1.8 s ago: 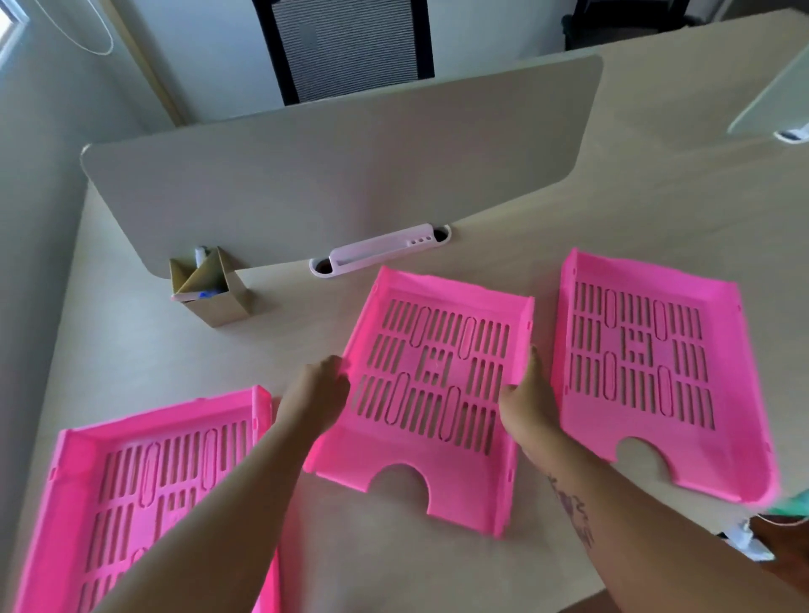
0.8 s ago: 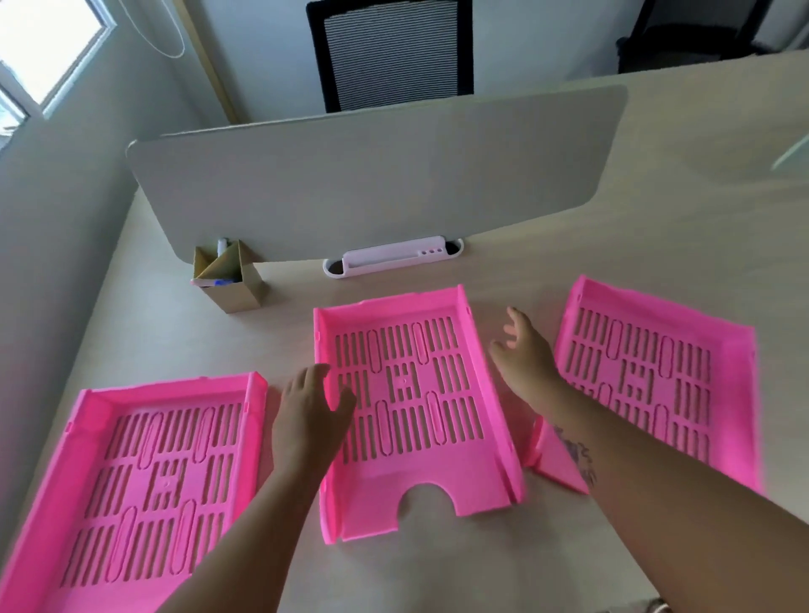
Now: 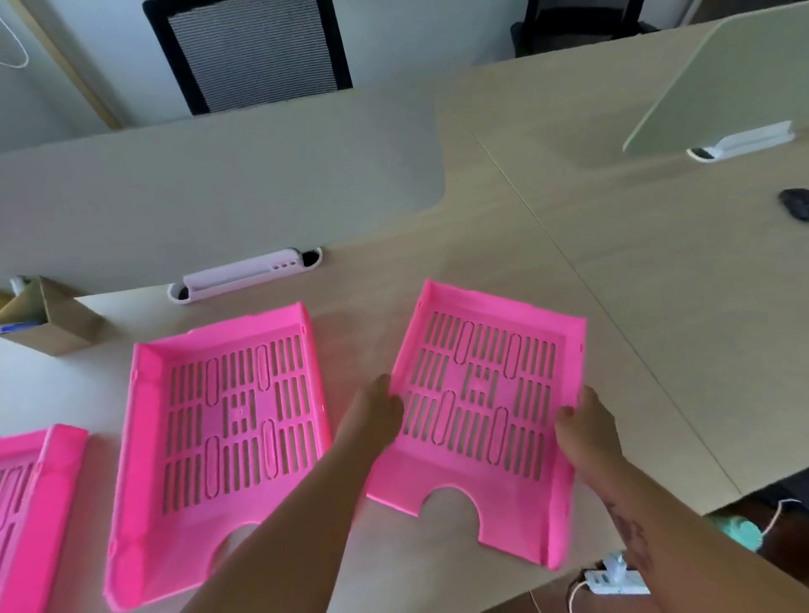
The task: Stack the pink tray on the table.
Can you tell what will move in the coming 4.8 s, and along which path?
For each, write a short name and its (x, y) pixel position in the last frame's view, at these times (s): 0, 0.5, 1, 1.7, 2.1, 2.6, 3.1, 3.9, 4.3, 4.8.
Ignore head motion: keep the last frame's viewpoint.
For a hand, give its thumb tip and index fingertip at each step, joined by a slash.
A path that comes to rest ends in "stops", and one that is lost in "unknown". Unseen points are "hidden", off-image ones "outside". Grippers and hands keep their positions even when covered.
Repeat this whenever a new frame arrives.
pink plastic letter tray: (478, 407) (389, 356) (232, 425) (240, 410) (282, 388) (281, 391) (301, 373) stops
pink plastic letter tray: (32, 518) (32, 518) (32, 518) (32, 518) (32, 518) (32, 518) (32, 518) (45, 539) (83, 440) (262, 359)
left hand: (391, 394)/(393, 391) (281, 364)/(288, 373) (82, 471)/(98, 487) (98, 482)/(144, 487) (137, 458)/(182, 470) (104, 462)/(135, 470) outside outside outside (26, 498)/(52, 458)
right hand: (567, 411)/(573, 392) (487, 318)/(492, 328) (310, 365)/(310, 345) (286, 385)/(312, 362) (350, 397)/(351, 397) (300, 366)/(310, 333) (13, 552)/(18, 502) (18, 585)/(36, 565) (65, 487)/(102, 438) (309, 381)/(318, 358)

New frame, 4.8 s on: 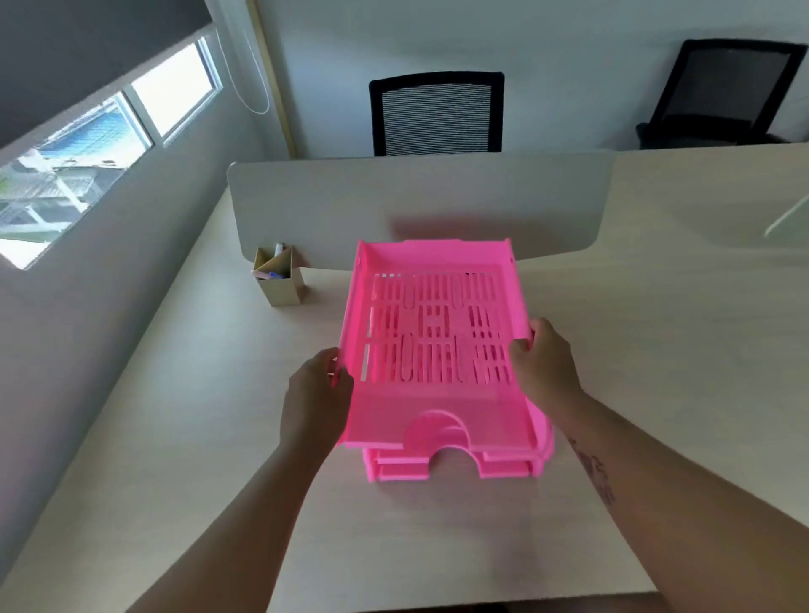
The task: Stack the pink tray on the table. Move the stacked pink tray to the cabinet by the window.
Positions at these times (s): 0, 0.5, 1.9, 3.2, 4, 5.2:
pink plastic letter tray: (411, 470) (411, 470) (462, 451) (375, 421) outside hidden
pink plastic letter tray: (442, 430) (442, 430) (461, 425) (356, 380) hidden hidden
pink plastic letter tray: (435, 339) (456, 347) (452, 342) (322, 308) hidden hidden
left hand: (336, 369)/(345, 351) (369, 376)/(368, 360) (389, 422)/(379, 413) (253, 448)/(259, 431) unknown
right hand: (519, 342)/(519, 332) (537, 341)/(533, 332) (535, 408)/(537, 402) (447, 327)/(419, 329) unknown

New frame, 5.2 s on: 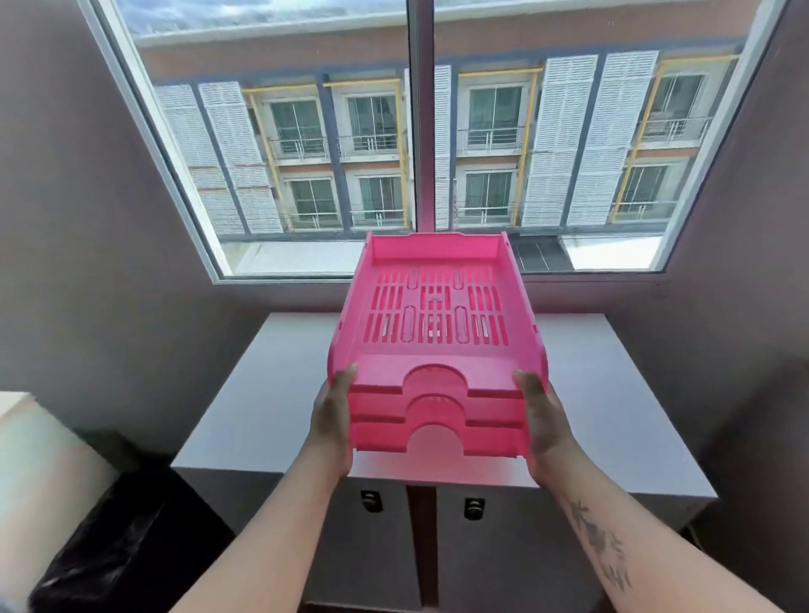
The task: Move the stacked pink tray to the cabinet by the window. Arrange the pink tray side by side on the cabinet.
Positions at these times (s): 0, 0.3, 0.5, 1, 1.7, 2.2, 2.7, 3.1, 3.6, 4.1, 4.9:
pink plastic letter tray: (436, 420) (436, 431) (441, 442) (419, 453) stops
pink plastic letter tray: (435, 386) (432, 391) (437, 404) (431, 357) (431, 357) (431, 357) (431, 357) (431, 357) (423, 356) (500, 336) (585, 373)
pink plastic letter tray: (436, 311) (429, 319) (433, 329) (433, 330) (284, 323) (252, 389) (256, 400) (249, 402) stops
left hand: (359, 366)/(372, 362) (356, 368)/(368, 366) (365, 379)/(375, 375) (359, 336)/(329, 334) (178, 361)/(194, 357) (149, 443)/(174, 432) (172, 389)/(160, 383) (339, 346)/(322, 331) (348, 374)/(352, 376) (422, 348)/(429, 359) (512, 391)/(504, 350)
right hand: (513, 368)/(501, 360) (502, 370)/(495, 365) (503, 382)/(500, 378) (509, 321)/(539, 312) (356, 326)/(364, 297) (322, 390)/(321, 372) (306, 359)/(308, 352) (467, 331)/(475, 319) (504, 375)/(501, 368) (600, 356)/(588, 355) (676, 397)/(659, 399)

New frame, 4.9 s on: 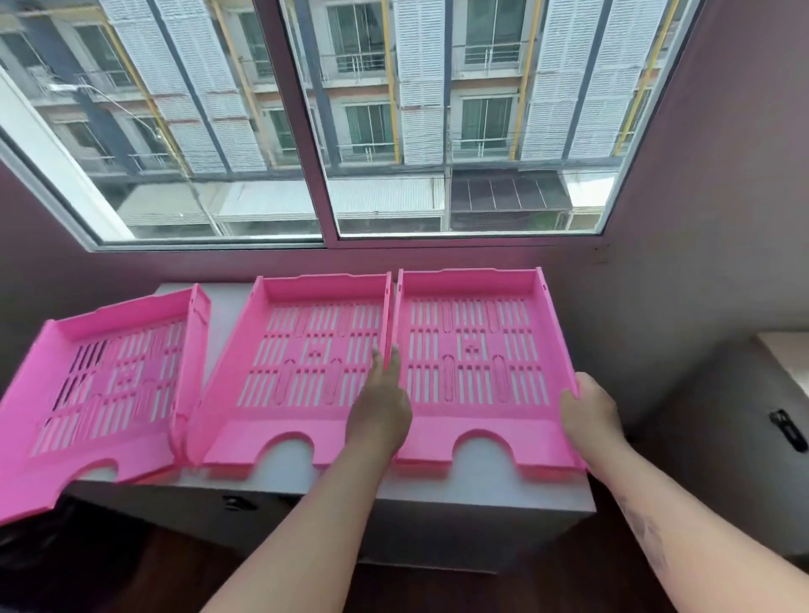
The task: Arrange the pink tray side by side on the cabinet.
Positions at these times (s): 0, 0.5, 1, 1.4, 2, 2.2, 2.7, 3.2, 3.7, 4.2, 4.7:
pink plastic letter tray: (307, 369) (307, 369) (316, 349) (315, 341) stops
pink plastic letter tray: (478, 367) (473, 362) (466, 349) (465, 343) stops
pink plastic letter tray: (111, 394) (111, 394) (111, 394) (111, 394) (111, 394) (111, 394) (110, 398) (143, 366) (131, 355) (152, 337) (149, 337)
left hand: (390, 389)/(388, 339) (407, 449)/(375, 397) (387, 435)/(371, 376) (393, 417)/(373, 360) (395, 388)/(373, 344) (384, 379)/(343, 337) (192, 361)/(186, 360) (205, 345)/(220, 349) (225, 376)/(201, 337) (230, 356)/(225, 322) (226, 375)/(211, 344)
right hand: (575, 396)/(559, 395) (463, 442)/(478, 404) (453, 416)/(461, 386) (450, 399)/(459, 372) (535, 377)/(535, 340) (479, 362)/(488, 326) (367, 365)/(377, 339) (380, 373)/(379, 333) (249, 408)/(283, 372) (257, 399)/(286, 367) (376, 380)/(394, 339)

